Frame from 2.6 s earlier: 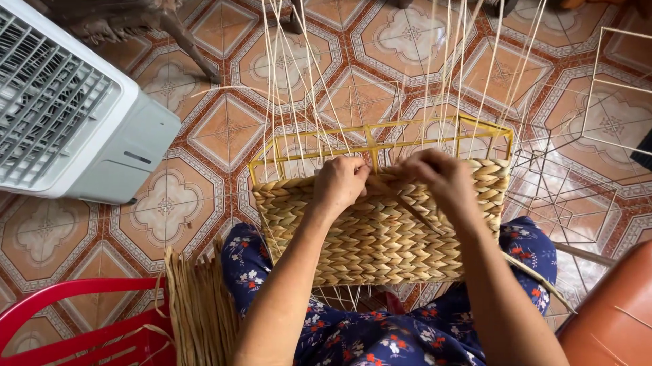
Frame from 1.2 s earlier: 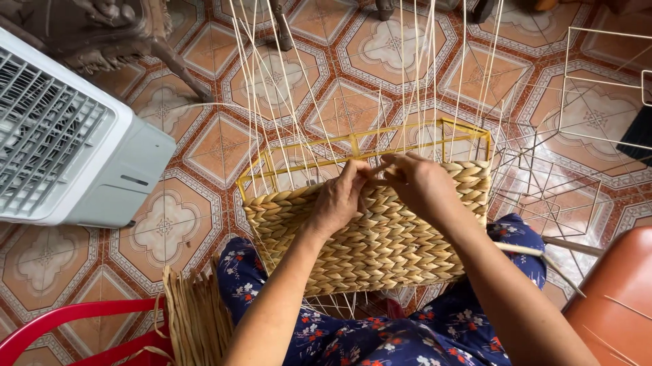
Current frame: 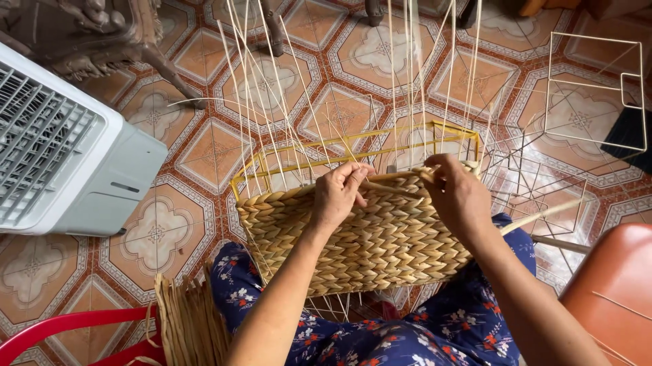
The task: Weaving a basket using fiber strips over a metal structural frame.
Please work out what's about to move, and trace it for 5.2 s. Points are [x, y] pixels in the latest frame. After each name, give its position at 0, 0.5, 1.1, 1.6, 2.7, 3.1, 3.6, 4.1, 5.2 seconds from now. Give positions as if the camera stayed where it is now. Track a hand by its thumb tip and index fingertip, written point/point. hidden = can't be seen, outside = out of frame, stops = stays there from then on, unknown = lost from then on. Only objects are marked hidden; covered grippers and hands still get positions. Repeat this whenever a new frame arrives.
woven basket on yellow metal frame: [362, 224] [356, 227] [356, 226] [355, 226] [353, 225] [354, 226] [351, 227] [349, 229] [395, 200]
tan fiber weaving strand: [509, 226] [502, 229] [485, 219] [505, 222] [486, 186] [491, 202] [494, 218] [509, 226] [471, 182]
left hand: [364, 170]/[371, 169] [380, 188]/[383, 179] [375, 173]/[373, 172] [377, 167]/[381, 167] [379, 189]/[377, 170] [384, 170]/[380, 167] [383, 173]/[385, 168] [399, 177]/[404, 171] [179, 313]/[176, 312]
right hand: [425, 180]/[432, 164] [401, 192]/[408, 182] [391, 190]/[380, 181] [412, 171]/[422, 170] [382, 182]/[391, 173] [408, 204]/[418, 200] [395, 166]/[395, 154] [415, 177]/[421, 170] [508, 219]/[504, 216]

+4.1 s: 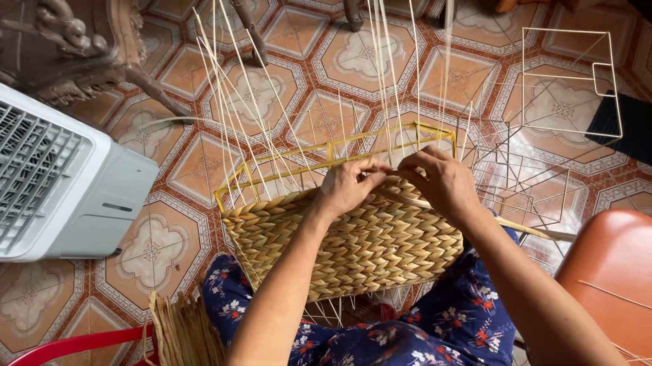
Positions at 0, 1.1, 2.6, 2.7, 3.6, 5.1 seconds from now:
woven basket on yellow metal frame: [342, 230] [388, 199] [340, 219] [339, 219] [333, 220] [331, 227]
tan fiber weaving strand: [494, 219] [461, 177] [474, 211] [475, 210] [488, 213] [448, 235]
long dried fiber strip: hidden [164, 342] hidden hidden [511, 178] [515, 153]
left hand: [385, 175]/[389, 169] [178, 323]/[174, 322] [374, 180]/[371, 170] [374, 172]/[367, 162] [370, 174]/[369, 171] [391, 169]/[394, 170]
right hand: [400, 175]/[406, 168] [499, 212]/[494, 208] unknown

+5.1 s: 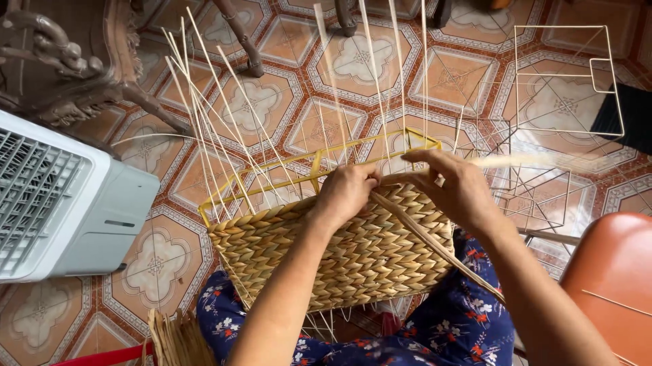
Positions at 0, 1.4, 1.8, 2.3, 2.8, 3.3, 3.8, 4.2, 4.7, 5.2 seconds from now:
tan fiber weaving strand: [438, 247] [502, 199] [483, 225] [456, 231] [484, 168] [511, 165] [452, 221] [476, 222] [482, 176] [526, 202]
long dried fiber strip: [499, 162] [519, 110] [524, 204] [525, 182] [431, 206] [517, 91] [543, 101] [462, 177] [493, 225] [462, 88]
left hand: [378, 181]/[381, 182] [374, 180]/[373, 185] [364, 180]/[372, 181] [395, 179]/[396, 162] [377, 179]/[369, 160] [393, 171]/[391, 171] [396, 169]/[395, 169] [410, 177]/[413, 174] [401, 183]/[393, 156] [404, 171]/[401, 171]
right hand: [410, 180]/[408, 158] [389, 194]/[389, 184] [407, 164]/[404, 167] [426, 180]/[438, 167] [418, 214]/[426, 194] [422, 182]/[417, 173] [440, 170]/[431, 170] [461, 181]/[466, 178] [444, 222]/[454, 205] [434, 170]/[436, 171]

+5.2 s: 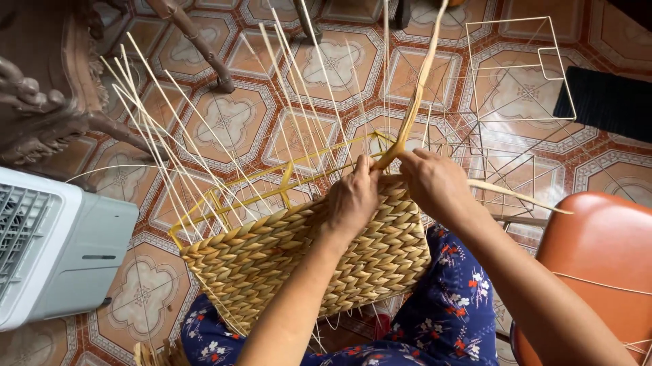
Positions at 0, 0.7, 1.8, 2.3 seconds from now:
tan fiber weaving strand: [494, 189] [441, 208] [388, 139] [371, 127]
long dried fiber strip: [422, 81] [496, 157] [476, 196] [437, 203]
left hand: [375, 168]/[372, 169] [390, 167]/[395, 165] [398, 191]/[389, 183] [397, 179]/[393, 166]
right hand: [403, 165]/[406, 166] [415, 168]/[434, 164] [400, 177]/[397, 163] [404, 161]/[393, 158]

